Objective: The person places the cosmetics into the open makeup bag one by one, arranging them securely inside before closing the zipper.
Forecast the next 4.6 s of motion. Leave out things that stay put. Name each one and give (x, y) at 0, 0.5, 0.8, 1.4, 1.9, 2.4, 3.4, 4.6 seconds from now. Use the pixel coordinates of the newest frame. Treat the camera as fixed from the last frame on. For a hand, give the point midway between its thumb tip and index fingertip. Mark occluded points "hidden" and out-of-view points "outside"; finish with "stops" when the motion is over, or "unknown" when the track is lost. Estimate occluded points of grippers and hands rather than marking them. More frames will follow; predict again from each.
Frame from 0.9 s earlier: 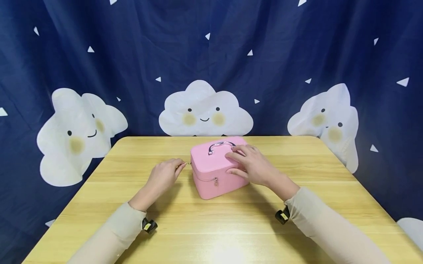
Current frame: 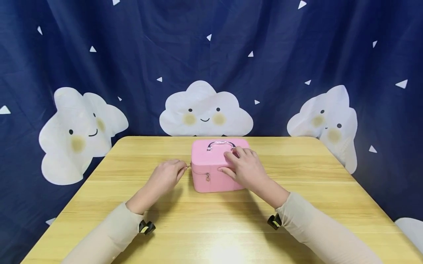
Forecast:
pink makeup bag with silver handle: (220, 165) (220, 165) (221, 165) (220, 165) (221, 165) (222, 165) (224, 167) (212, 174)
left hand: (185, 169) (190, 177) (200, 180) (206, 182) (199, 179) (197, 167) (198, 155) (207, 185)
right hand: (222, 163) (223, 163) (222, 163) (222, 163) (231, 160) (238, 151) (245, 166) (233, 161)

